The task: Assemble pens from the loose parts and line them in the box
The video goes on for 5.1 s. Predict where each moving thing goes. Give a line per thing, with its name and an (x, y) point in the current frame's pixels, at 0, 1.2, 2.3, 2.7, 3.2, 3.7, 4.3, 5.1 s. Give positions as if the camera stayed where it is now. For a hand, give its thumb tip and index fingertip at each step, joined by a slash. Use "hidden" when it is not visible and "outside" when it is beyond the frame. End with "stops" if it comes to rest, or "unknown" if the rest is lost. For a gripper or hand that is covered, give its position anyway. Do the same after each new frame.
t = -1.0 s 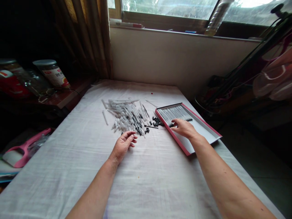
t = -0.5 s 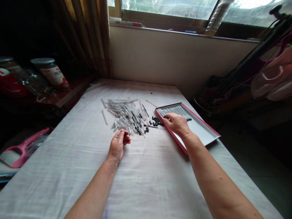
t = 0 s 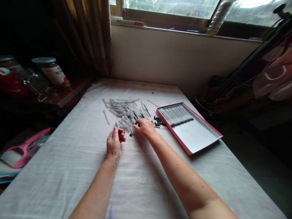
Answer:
translucent pen barrel: hidden hidden (135, 134) (140, 134) (143, 136) (140, 133) (144, 135) (145, 136)
thin black ink refill: hidden (146, 135) (145, 136) (165, 128) (147, 135) hidden hidden hidden
small black pen end plug: hidden hidden hidden hidden hidden (150, 128) (154, 134) (154, 135)
left hand: (117, 126)/(121, 131) (136, 138)/(137, 129) (135, 138)/(137, 135) (135, 138)/(137, 134) (138, 140)/(140, 135) (136, 137)/(138, 134) (138, 140)/(140, 136) (138, 141)/(141, 136)
right hand: (134, 125)/(136, 125) (153, 138)/(152, 140) (156, 133)/(155, 134) (181, 125)/(179, 127) (155, 134)/(152, 130) (150, 130)/(150, 129) (156, 133)/(154, 132) (155, 134)/(153, 132)

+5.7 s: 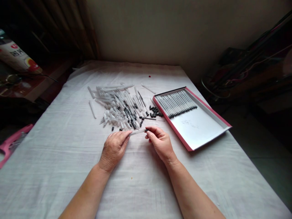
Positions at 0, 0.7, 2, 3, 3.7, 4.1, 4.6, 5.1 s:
translucent pen barrel: (136, 132) (138, 136) (138, 132) (138, 132) (138, 133) (144, 129) (146, 128) (137, 134)
left hand: (129, 138)/(132, 132) (130, 140)/(134, 135) (125, 135)/(126, 134) (125, 135)/(126, 134) (128, 137)/(128, 135) (119, 130)/(120, 127) (119, 124)/(118, 123) (123, 137)/(122, 133)
right hand: (146, 132)/(145, 128) (148, 132)/(149, 142) (153, 130)/(151, 131) (153, 131)/(152, 131) (150, 133)/(148, 128) (151, 132)/(149, 132) (152, 130)/(150, 129) (150, 135)/(147, 134)

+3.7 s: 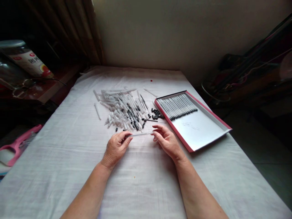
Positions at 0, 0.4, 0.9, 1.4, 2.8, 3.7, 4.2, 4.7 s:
translucent pen barrel: (141, 134) (147, 130) (149, 129) (140, 135) (139, 139) (168, 110) (165, 110) (165, 110)
left hand: (131, 137)/(132, 136) (123, 131)/(124, 128) (123, 125)/(121, 124) (127, 137)/(126, 134) (130, 140)/(131, 134) (128, 137)/(130, 132) stops
right hand: (153, 133)/(151, 129) (154, 133)/(151, 133) (155, 131)/(152, 130) (152, 136)/(149, 135) (149, 139)/(146, 140) (171, 108)/(170, 109) (170, 106)/(168, 105) (142, 113)/(144, 111)

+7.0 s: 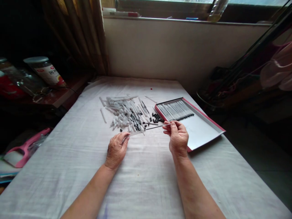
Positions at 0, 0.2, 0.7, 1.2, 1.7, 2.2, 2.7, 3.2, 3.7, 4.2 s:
translucent pen barrel: (135, 134) (134, 134) (134, 135) (132, 133) (117, 129) (127, 131) (134, 136) (130, 133) (132, 134) (136, 137)
thin black ink refill: (157, 127) (156, 128) (155, 129) (136, 132) hidden hidden hidden hidden hidden hidden
small black pen end plug: hidden hidden hidden hidden hidden hidden hidden hidden (146, 127) (146, 136)
left hand: (127, 138)/(129, 135) (127, 138)/(129, 135) (128, 138)/(130, 135) (127, 140)/(130, 134) (117, 133)/(116, 130) (121, 138)/(123, 133) (127, 142)/(129, 138) (124, 139)/(126, 134) (125, 139)/(127, 135) (128, 143)/(132, 139)
right hand: (172, 122)/(171, 123) (170, 122)/(169, 123) (168, 123)/(166, 124) (142, 135)/(140, 127) (135, 130)/(134, 128) (138, 128)/(137, 128) (149, 133)/(148, 131) (147, 132)/(144, 128) (147, 129)/(145, 129) (146, 136)/(144, 133)

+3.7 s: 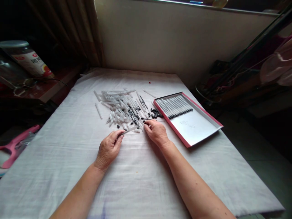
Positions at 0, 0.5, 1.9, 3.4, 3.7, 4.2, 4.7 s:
translucent pen barrel: (130, 130) (134, 134) (138, 137) (137, 137) (137, 135) stops
small black pen end plug: (145, 123) (145, 132) (146, 137) (146, 136) (148, 133) stops
left hand: (123, 136)/(125, 132) (126, 140)/(130, 135) (128, 141)/(132, 137) (127, 141)/(132, 137) (127, 140)/(127, 139) (127, 139)/(126, 141) (127, 138)/(125, 137)
right hand: (145, 125)/(143, 124) (145, 132)/(143, 129) (146, 135)/(146, 141) (146, 137)/(145, 136) (148, 135)/(147, 133) stops

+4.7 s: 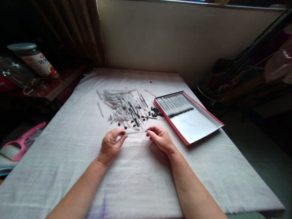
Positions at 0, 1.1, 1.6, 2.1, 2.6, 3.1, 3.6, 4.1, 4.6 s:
translucent pen barrel: (136, 132) (152, 125) (150, 125) (143, 135) (142, 134) (143, 135) (172, 100) (166, 105) (164, 107)
clear pen cap: hidden hidden (132, 124) (131, 129) (134, 130) (136, 132) (166, 96) hidden hidden
left hand: (126, 135)/(125, 134) (137, 129)/(137, 126) (135, 126)/(134, 121) (132, 126)/(131, 124) (136, 129)/(134, 128) (140, 132)/(136, 132) (133, 124)/(133, 122) (136, 127)/(135, 125) (133, 126)/(134, 124)
right hand: (147, 132)/(147, 132) (157, 131)/(154, 127) (155, 132)/(151, 129) (147, 139)/(144, 140) (147, 139)/(144, 140) (147, 138)/(143, 142) (173, 105)/(171, 105) (169, 105)/(168, 104) (168, 103)/(168, 101)

